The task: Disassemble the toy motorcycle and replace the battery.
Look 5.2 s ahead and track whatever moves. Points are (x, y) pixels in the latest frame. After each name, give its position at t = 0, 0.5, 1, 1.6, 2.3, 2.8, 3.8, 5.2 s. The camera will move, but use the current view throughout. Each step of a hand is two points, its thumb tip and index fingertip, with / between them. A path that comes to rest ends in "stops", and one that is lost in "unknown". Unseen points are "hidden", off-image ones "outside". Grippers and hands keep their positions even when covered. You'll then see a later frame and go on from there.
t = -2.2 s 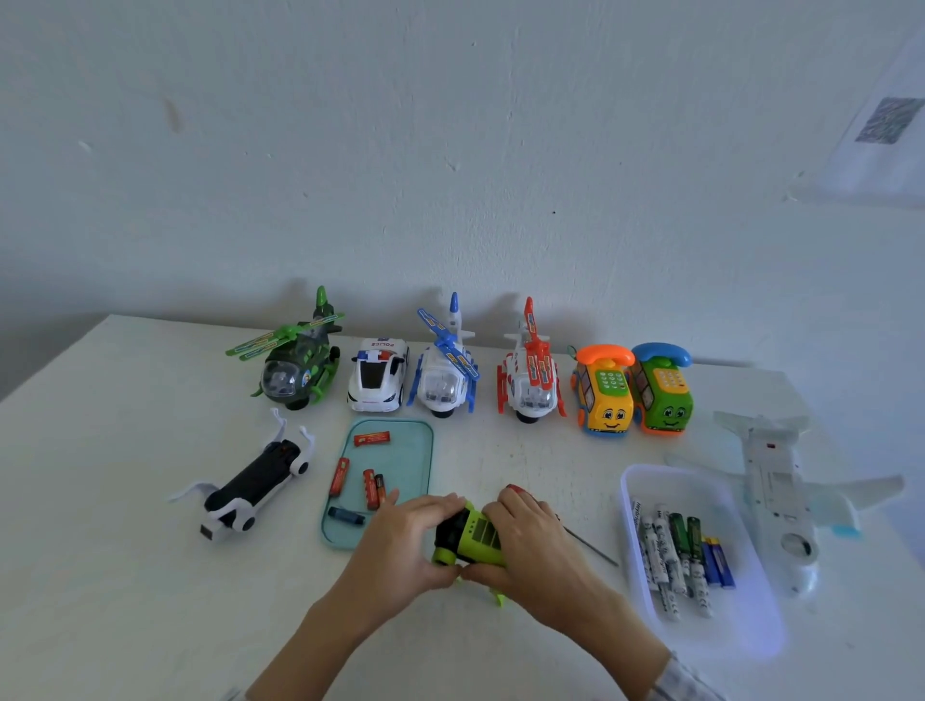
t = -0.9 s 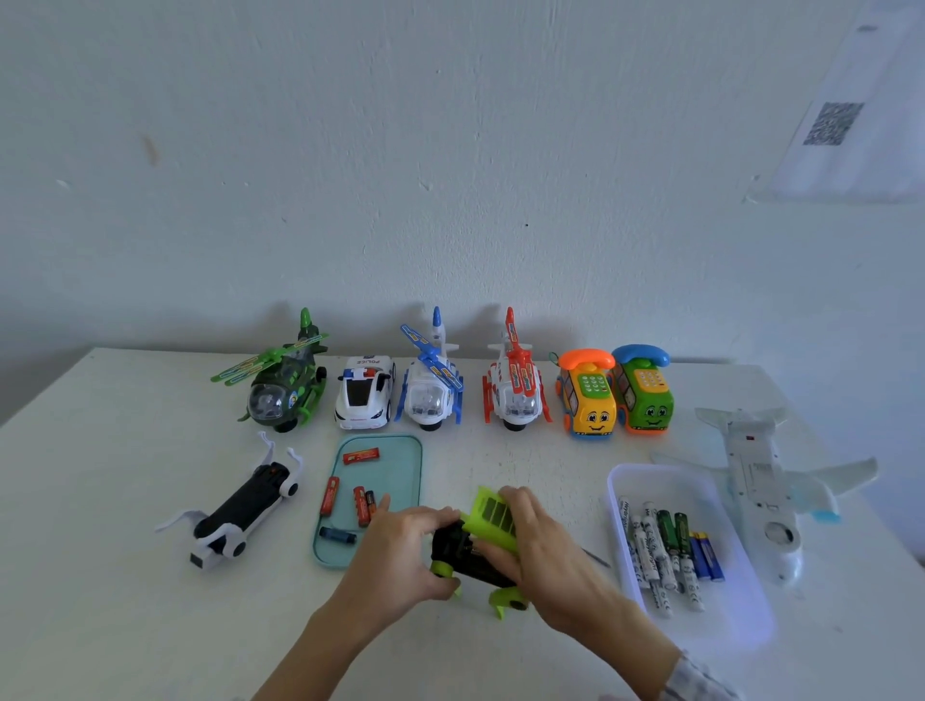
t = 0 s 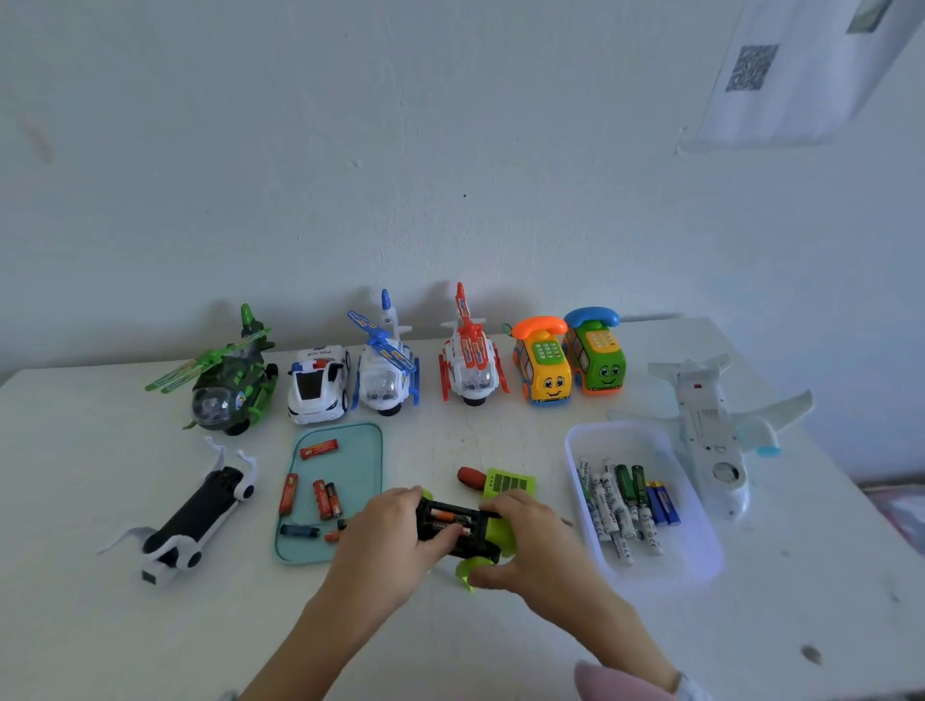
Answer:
green and black robot dog: (460, 530) (476, 538) (484, 542) (450, 529) (458, 538) (424, 475) (462, 452) (306, 589)
orange and black battery: (457, 529) hidden hidden (454, 531) (521, 514) (573, 501) stops
orange and black battery: (451, 516) hidden hidden (457, 517) (470, 524) hidden hidden (584, 460)
left hand: (464, 517)/(434, 514) (483, 533)/(439, 523) (491, 525)/(452, 526) (450, 534)/(434, 488) (457, 573)/(447, 516) (420, 495)/(406, 457) (471, 468)/(461, 432) (309, 622)/(289, 569)
right hand: (462, 565)/(473, 493) (465, 576)/(476, 505) (468, 577)/(476, 504) (458, 524)/(454, 508) (595, 483)/(583, 480) (418, 465)/(437, 430) (463, 446)/(451, 442) (336, 521)/(337, 485)

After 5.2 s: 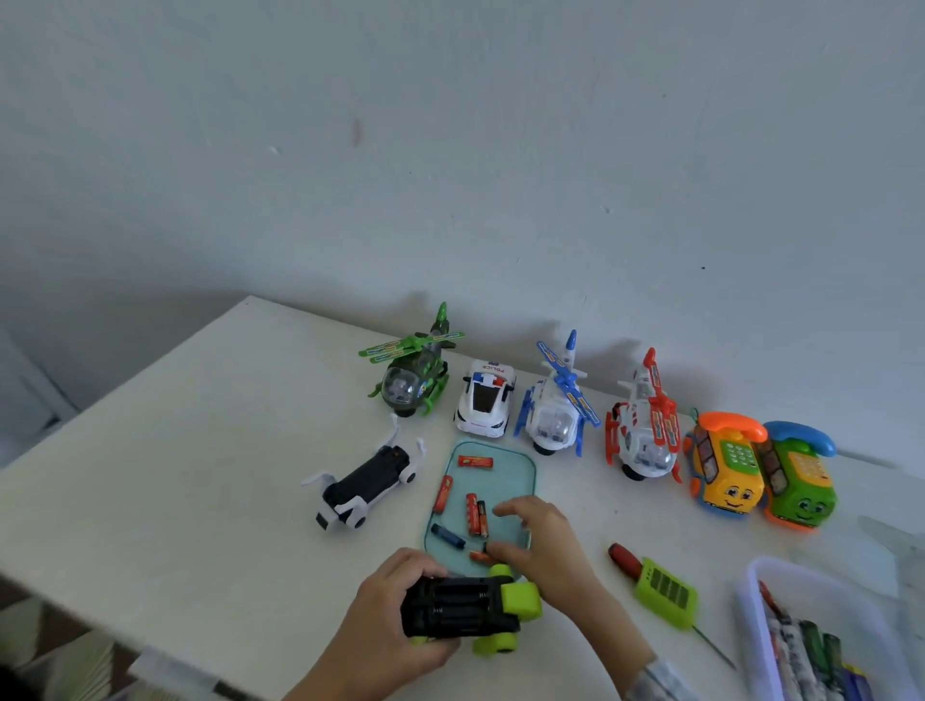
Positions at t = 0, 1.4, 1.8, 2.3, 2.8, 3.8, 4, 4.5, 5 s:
green and black robot dog: (465, 606) (545, 521) (575, 515) (580, 502) (554, 499) (381, 467) (395, 475) (472, 499) (543, 519)
orange and black battery: (483, 517) (606, 496) (598, 496) (588, 496) (563, 485) hidden hidden (469, 482) (527, 496)
orange and black battery: (481, 556) (481, 556) (481, 556) (481, 556) (481, 556) hidden hidden (578, 478) (634, 505)
left hand: (459, 639)/(456, 579) (549, 559)/(533, 499) (590, 548)/(570, 488) (585, 533)/(575, 475) (565, 523)/(547, 468) (395, 504)/(377, 470) (414, 521)/(391, 475) (481, 546)/(467, 494) (546, 572)/(530, 511)
right hand: (486, 543)/(491, 507) (596, 488)/(621, 486) (593, 497)/(609, 503) (623, 458)/(631, 446) (533, 496)/(574, 447) (472, 546)/(473, 535) (470, 553)/(469, 545) (568, 482)/(575, 461) (634, 494)/(631, 494)

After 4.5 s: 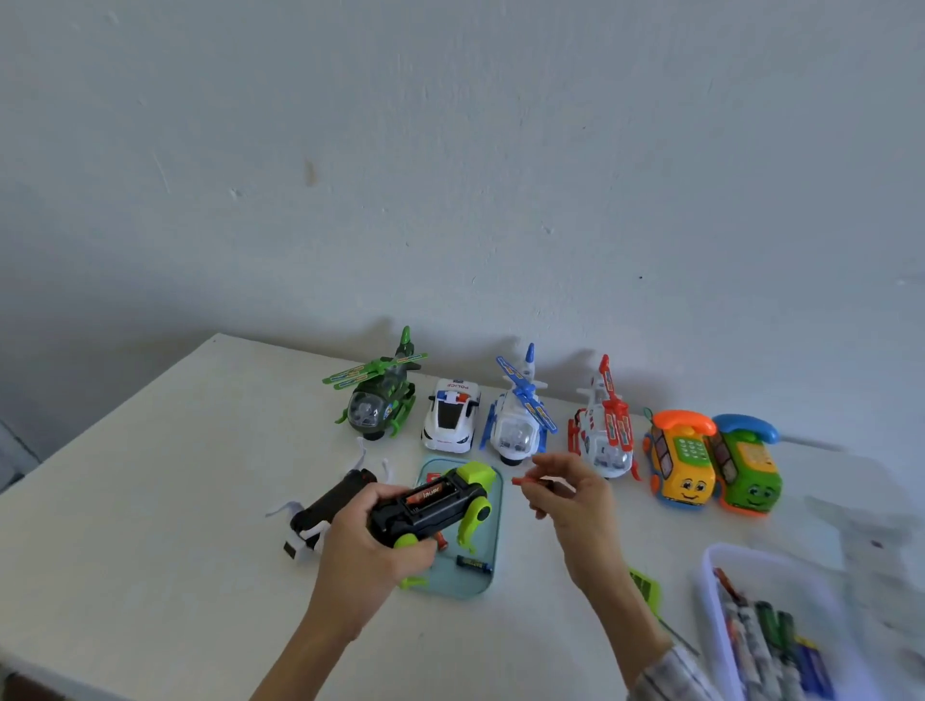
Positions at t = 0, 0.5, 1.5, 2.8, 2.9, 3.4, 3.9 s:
green and black robot dog: (431, 510) (499, 523) (592, 535) (578, 507) (565, 509) (465, 476) (220, 301)
green battery cover: (645, 590) (645, 590) (645, 590) (645, 590) (645, 590) (594, 477) (221, 254)
orange and black battery: (426, 494) (481, 502) (601, 519) (582, 490) (567, 495) hidden hidden
orange and black battery: (532, 481) (577, 500) (636, 508) (582, 499) (566, 500) hidden hidden
left hand: (441, 555)/(425, 506) (503, 574)/(488, 518) (607, 582)/(586, 514) (585, 545)/(566, 488) (577, 548)/(552, 492) (501, 556)/(455, 475) (172, 344)/(205, 258)
right hand: (525, 488)/(530, 466) (585, 493)/(583, 493) (635, 512)/(645, 508) (677, 478)/(658, 489) (626, 529)/(618, 505) (584, 494)/(572, 446) (243, 274)/(228, 245)

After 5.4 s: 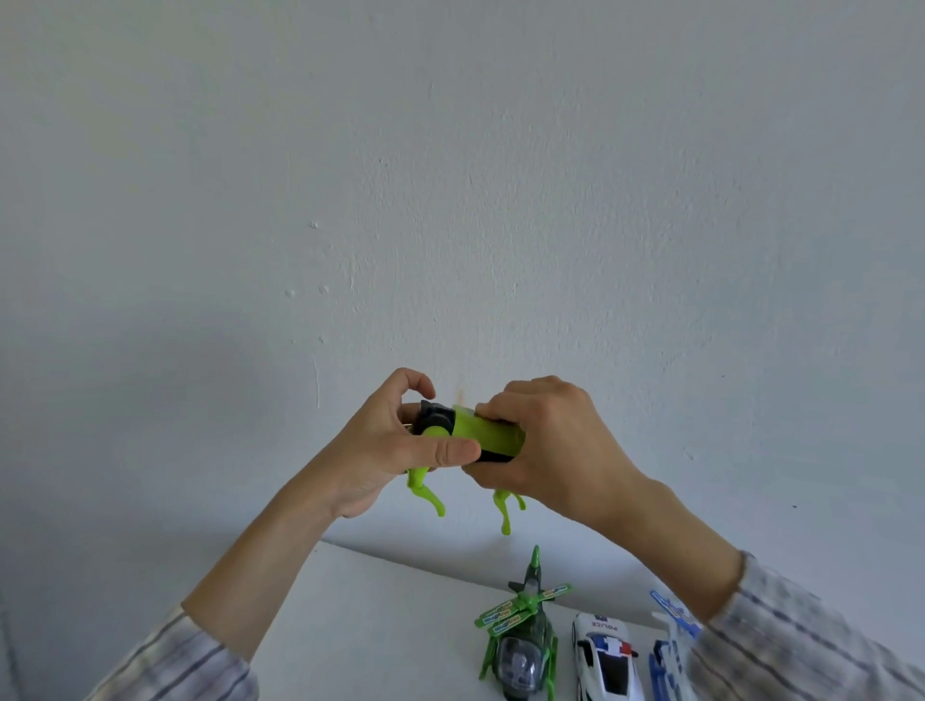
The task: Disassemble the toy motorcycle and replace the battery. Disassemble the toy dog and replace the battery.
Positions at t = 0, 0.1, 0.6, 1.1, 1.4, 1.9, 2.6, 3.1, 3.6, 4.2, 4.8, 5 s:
green and black robot dog: (470, 441) (476, 462) (450, 553) (439, 605) (444, 612) stops
green battery cover: (487, 432) (485, 446) (451, 529) (449, 561) (448, 576) (447, 597) stops
left hand: (468, 472)/(445, 400) (470, 490)/(446, 407) (379, 560)/(373, 547) (387, 691)/(372, 658) (388, 692)/(374, 658) (387, 697)/(371, 676) outside/(366, 678) outside outside outside outside outside
right hand: (467, 465)/(489, 444) (466, 495)/(475, 432) (436, 544)/(461, 529) (424, 597)/(458, 583) (441, 591)/(462, 580) (437, 588)/(438, 572) outside outside outside outside outside outside

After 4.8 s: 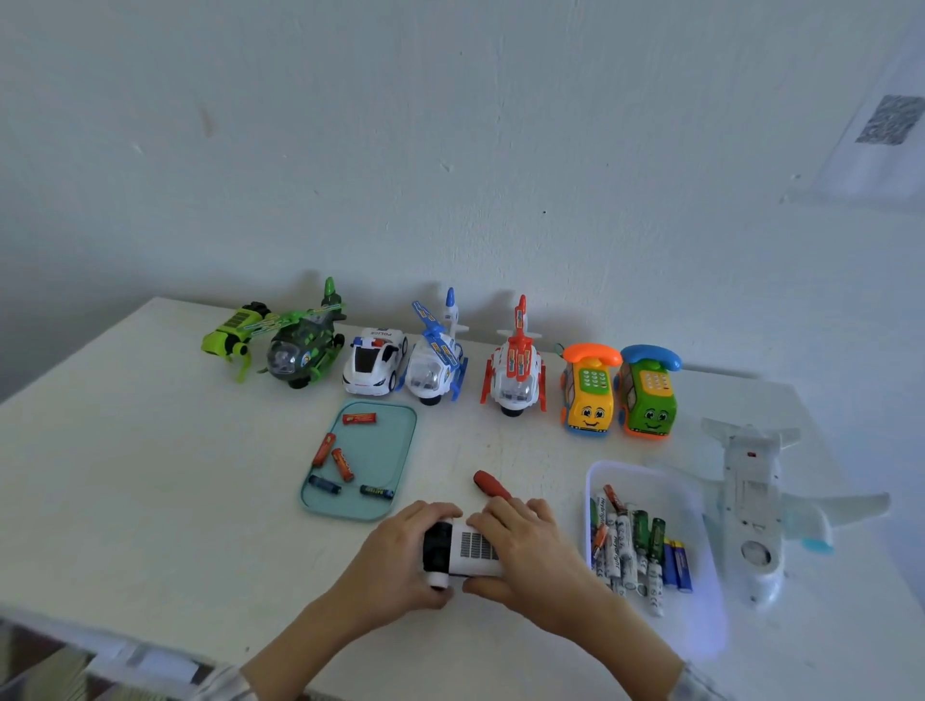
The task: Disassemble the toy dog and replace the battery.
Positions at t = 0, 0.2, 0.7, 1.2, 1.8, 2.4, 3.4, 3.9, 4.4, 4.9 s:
white and black robot dog: (465, 551) (465, 549) (465, 547) (466, 544) (472, 548) (472, 544) (459, 568) (452, 578) (458, 532) (517, 449)
white battery cover: (476, 549) (475, 548) (475, 546) (474, 543) (487, 545) (483, 541) (469, 563) (459, 537) (527, 466) (553, 490)
orange and black battery: hidden hidden hidden hidden hidden hidden hidden hidden (459, 521) (522, 437)
orange and black battery: hidden hidden hidden hidden hidden hidden hidden hidden (464, 535) (520, 452)
left hand: (455, 592)/(465, 514) (451, 588)/(464, 520) (452, 589)/(465, 521) (450, 586)/(466, 519) (451, 589)/(470, 521) (464, 588)/(473, 515) (460, 606)/(463, 544) (443, 612)/(451, 560) (449, 568)/(444, 512) (514, 482)/(501, 424)
right hand: (458, 583)/(464, 527) (455, 583)/(468, 530) (453, 575)/(467, 525) (452, 573)/(470, 534) (474, 577)/(481, 524) (467, 567)/(482, 525) (442, 599)/(453, 538) (437, 558)/(456, 532) (518, 476)/(529, 449) (531, 444)/(546, 418)

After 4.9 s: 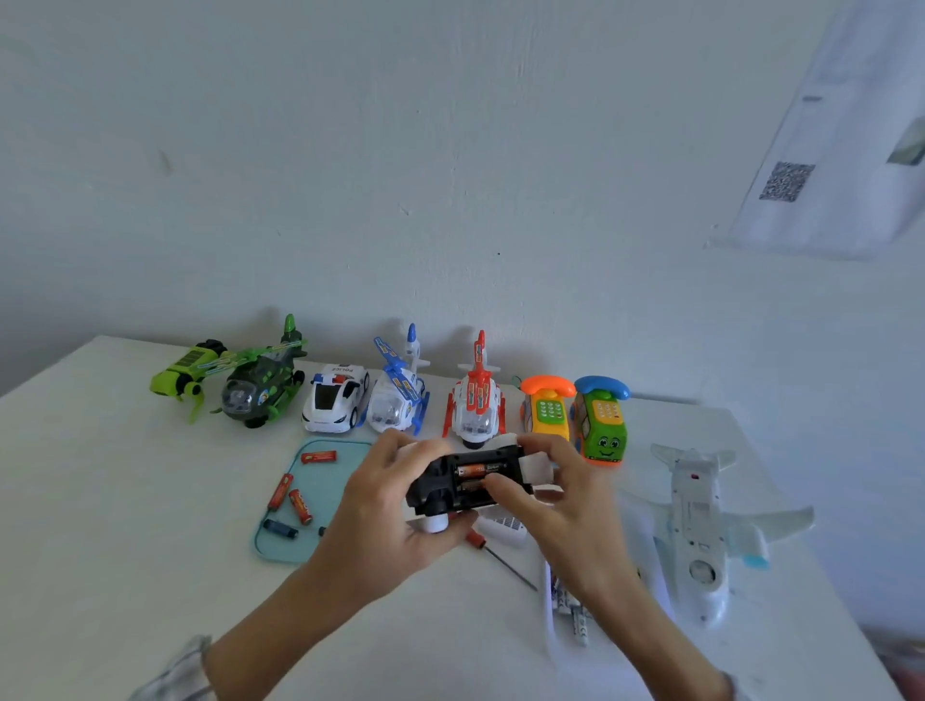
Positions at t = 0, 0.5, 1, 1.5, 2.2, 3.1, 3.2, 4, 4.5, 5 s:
white and black robot dog: (474, 481) (505, 488) (506, 508) (503, 541) (498, 508) (457, 515) (437, 526) (244, 591) (232, 584) (232, 584)
dark green battery: (324, 532) (324, 532) (324, 532) (324, 532) (324, 532) (324, 532) (324, 532) (312, 530) (314, 502) (229, 528)
orange and black battery: (478, 470) (520, 504) (553, 531) (580, 554) hidden hidden hidden hidden hidden hidden
orange and black battery: (477, 484) (488, 505) (498, 525) (508, 544) (513, 511) (593, 636) (593, 636) hidden hidden hidden
left hand: (472, 514)/(459, 458) (499, 516)/(500, 459) (512, 541)/(507, 481) (494, 572)/(494, 526) (480, 542)/(485, 482) (450, 550)/(445, 498) (432, 558)/(423, 509) (228, 625)/(225, 569) (212, 619)/(212, 550) (213, 609)/(211, 555)
right hand: (487, 476)/(501, 450) (502, 484)/(531, 453) (522, 489)/(511, 484) (583, 559)/(587, 570) (532, 498)/(520, 518) (580, 541)/(592, 532) (583, 553)/(593, 543) (331, 517)/(330, 505) (332, 506)/(320, 498) (260, 526)/(285, 521)

